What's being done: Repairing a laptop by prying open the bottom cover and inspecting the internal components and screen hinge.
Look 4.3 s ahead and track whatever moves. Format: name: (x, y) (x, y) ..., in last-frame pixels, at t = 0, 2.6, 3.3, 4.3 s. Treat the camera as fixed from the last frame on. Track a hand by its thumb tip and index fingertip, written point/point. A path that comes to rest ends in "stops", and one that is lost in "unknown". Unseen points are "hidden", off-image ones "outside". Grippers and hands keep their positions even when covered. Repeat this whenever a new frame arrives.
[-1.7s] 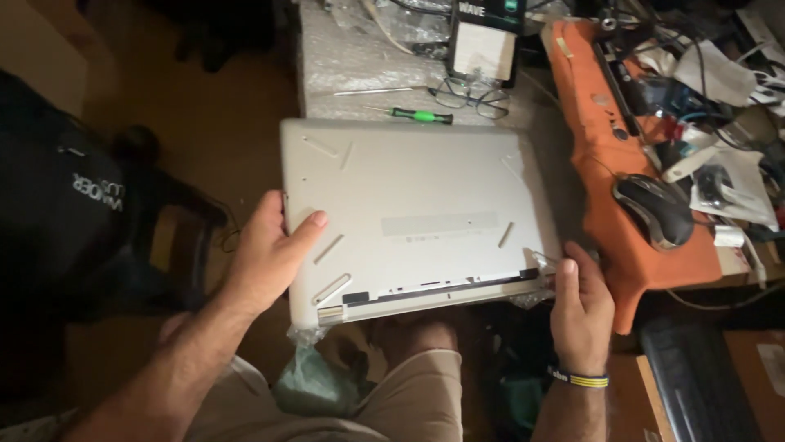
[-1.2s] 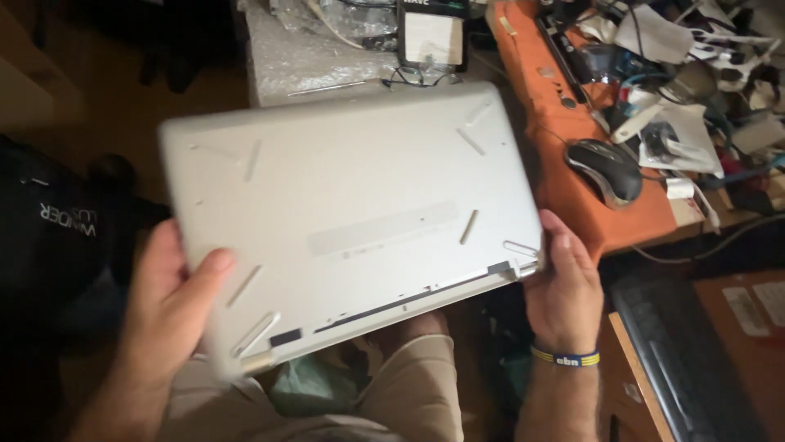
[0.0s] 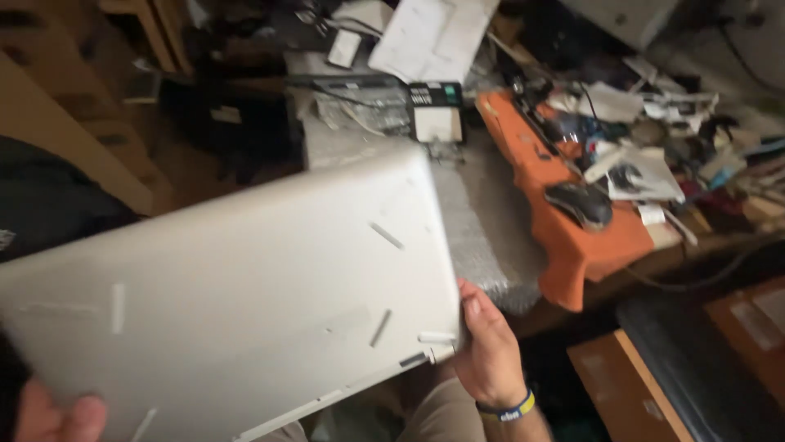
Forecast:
silver laptop: (245, 307) (370, 255) (370, 271) (390, 263)
left hand: (90, 406)/(91, 336) (97, 218)/(238, 268) (207, 232)/(276, 230) (249, 245)/(267, 251)
right hand: (471, 301)/(447, 284) (506, 304)/(492, 295) (521, 335)/(523, 296) (576, 256)/(528, 248)

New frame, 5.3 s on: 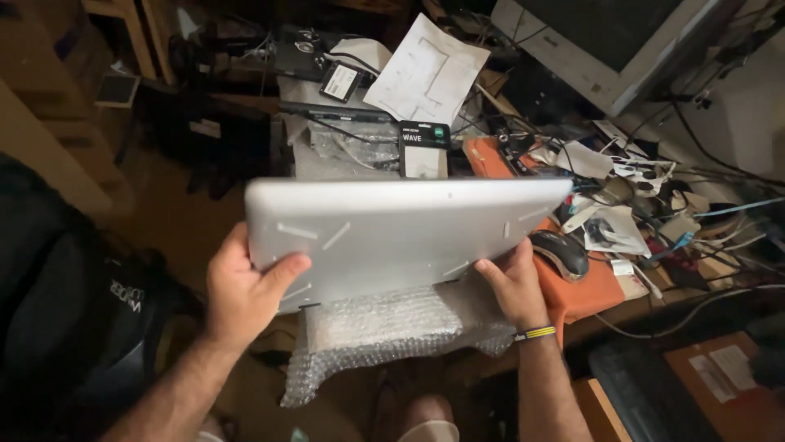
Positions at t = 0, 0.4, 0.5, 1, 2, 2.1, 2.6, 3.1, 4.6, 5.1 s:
silver laptop: (399, 236) (410, 254) (411, 252) (395, 212) (498, 192) (495, 192) (480, 177) (480, 188) hidden (451, 169)
left hand: (308, 259)/(278, 235) (311, 291)/(287, 265) (311, 288)/(289, 262) (327, 228)/(296, 209) (621, 173)/(551, 101) (609, 164)/(552, 103) (618, 249)/(595, 133) (606, 239)/(607, 109) unknown
right hand: (482, 261)/(507, 230) (480, 261)/(544, 221) (481, 254)/(563, 212) (454, 223)/(453, 160) (471, 264)/(523, 253) (467, 263)/(512, 262) (513, 306)/(499, 250) (513, 294)/(502, 245) unknown

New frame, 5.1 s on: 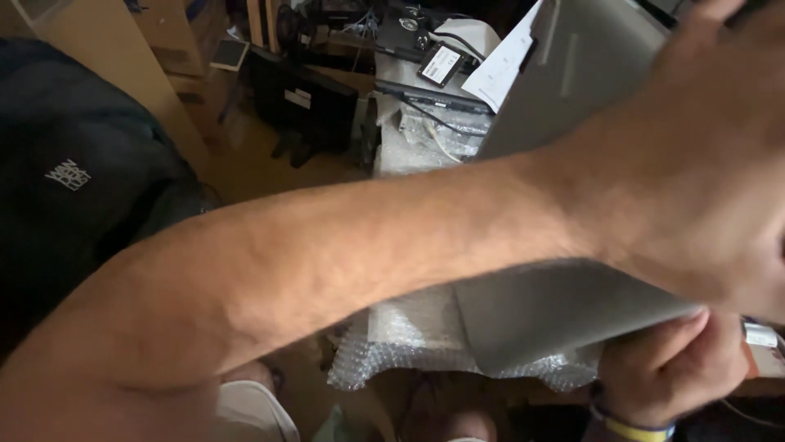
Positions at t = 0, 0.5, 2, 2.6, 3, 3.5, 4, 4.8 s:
silver laptop: (589, 184) (605, 205) outside outside outside (784, 252) (761, 162) (746, 86)
right hand: (708, 305)/(681, 292) (764, 265)/(722, 291) (693, 352)/(683, 317) (774, 309)/(780, 257) (771, 301)/(768, 233) (742, 308)/(767, 221) (763, 308)/(775, 187) (771, 295)/(733, 208)

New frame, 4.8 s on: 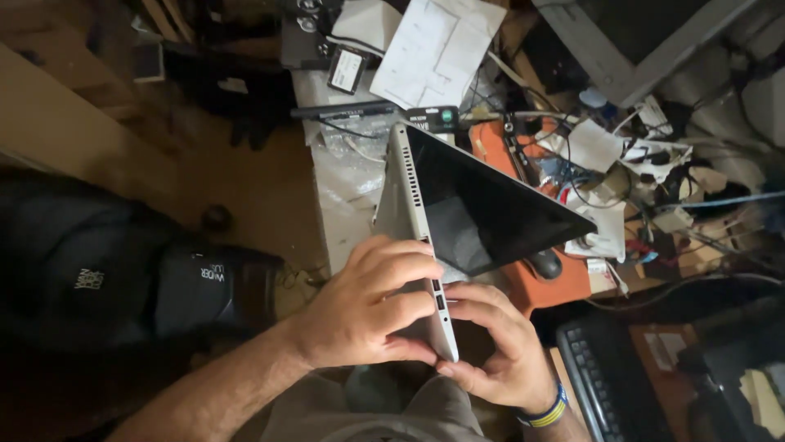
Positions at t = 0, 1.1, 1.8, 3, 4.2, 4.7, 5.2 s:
silver laptop: (454, 227) (465, 209) (465, 201) (468, 244) (444, 225) stops
metal pry tool: hidden hidden hidden (342, 173) (339, 202) (438, 287) (590, 335)
left hand: (440, 362)/(435, 305) (460, 352)/(445, 303) (451, 347)/(441, 292) (336, 226)/(336, 207) (326, 216)/(328, 211) (383, 284)/(385, 287) (485, 337)/(475, 305)
right hand: (441, 367)/(444, 308) (455, 363)/(456, 320) (455, 361)/(447, 305) (496, 323)/(490, 326) (500, 361)/(490, 329) (479, 330)/(466, 297) (574, 339)/(549, 330)

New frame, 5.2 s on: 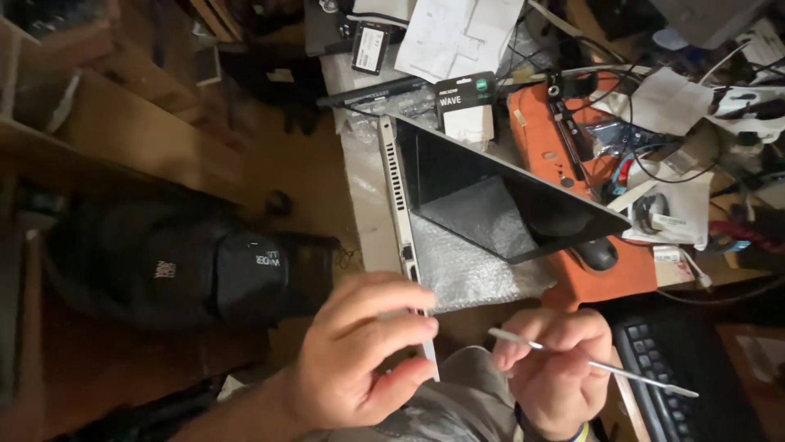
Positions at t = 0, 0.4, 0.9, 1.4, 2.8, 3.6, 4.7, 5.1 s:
silver laptop: (454, 221) (458, 227) (456, 220) (471, 218) (465, 217) (471, 217) (462, 227) (459, 224)
metal pry tool: (591, 362) (572, 354) (550, 353) (542, 363) (557, 349) (537, 350) (586, 396) (586, 403)
left hand: (438, 367)/(435, 327) (469, 408)/(424, 279) (458, 410)/(428, 276) (450, 407)/(423, 278) (443, 402)/(423, 281) (443, 403)/(419, 281) (467, 401)/(459, 320) (459, 382)/(462, 324)
right hand: (572, 365)/(550, 348) (508, 351)/(506, 341) (491, 355)/(486, 350) (488, 362)/(480, 357) (479, 363)/(474, 361) (471, 362)/(474, 362) (500, 399)/(504, 390) (503, 405)/(509, 391)

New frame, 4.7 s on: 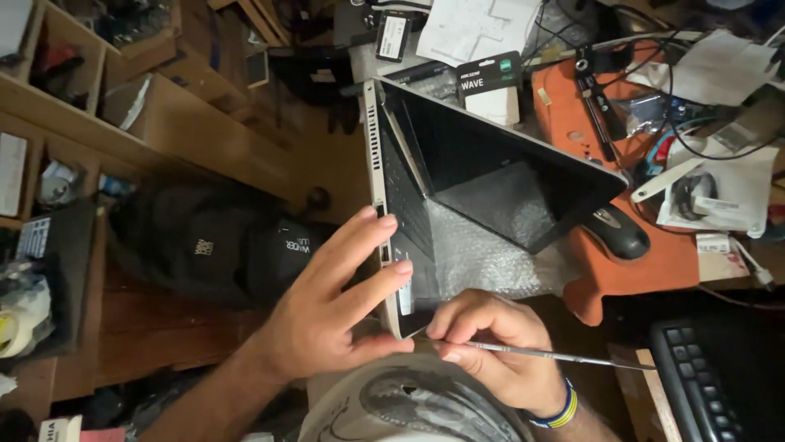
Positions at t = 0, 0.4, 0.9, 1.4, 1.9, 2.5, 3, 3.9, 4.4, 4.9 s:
silver laptop: (454, 196) (455, 196) (454, 195) (449, 195) (444, 194) (443, 190) (444, 189) (451, 194) (452, 182) (427, 160)
metal pry tool: (535, 352) (535, 360) (525, 352) (518, 336) (471, 401) (504, 373) (505, 337) (547, 383) (551, 346) (517, 304)
left hand: (412, 351)/(405, 267) (410, 334)/(411, 273) (406, 333)/(413, 279) (402, 336)/(411, 280) (403, 322)/(406, 277) (404, 327)/(403, 276) (406, 323)/(406, 272) (413, 358)/(405, 272) (395, 329)/(410, 261) (332, 193)/(335, 155)
right hand: (446, 352)/(456, 346) (451, 359)/(462, 348) (446, 355)/(458, 346) (434, 349)/(448, 348) (417, 370)/(428, 368) (417, 356)/(423, 357) (416, 340)/(425, 341) (493, 345)/(500, 346) (500, 325)/(508, 324) (487, 290)/(470, 276)

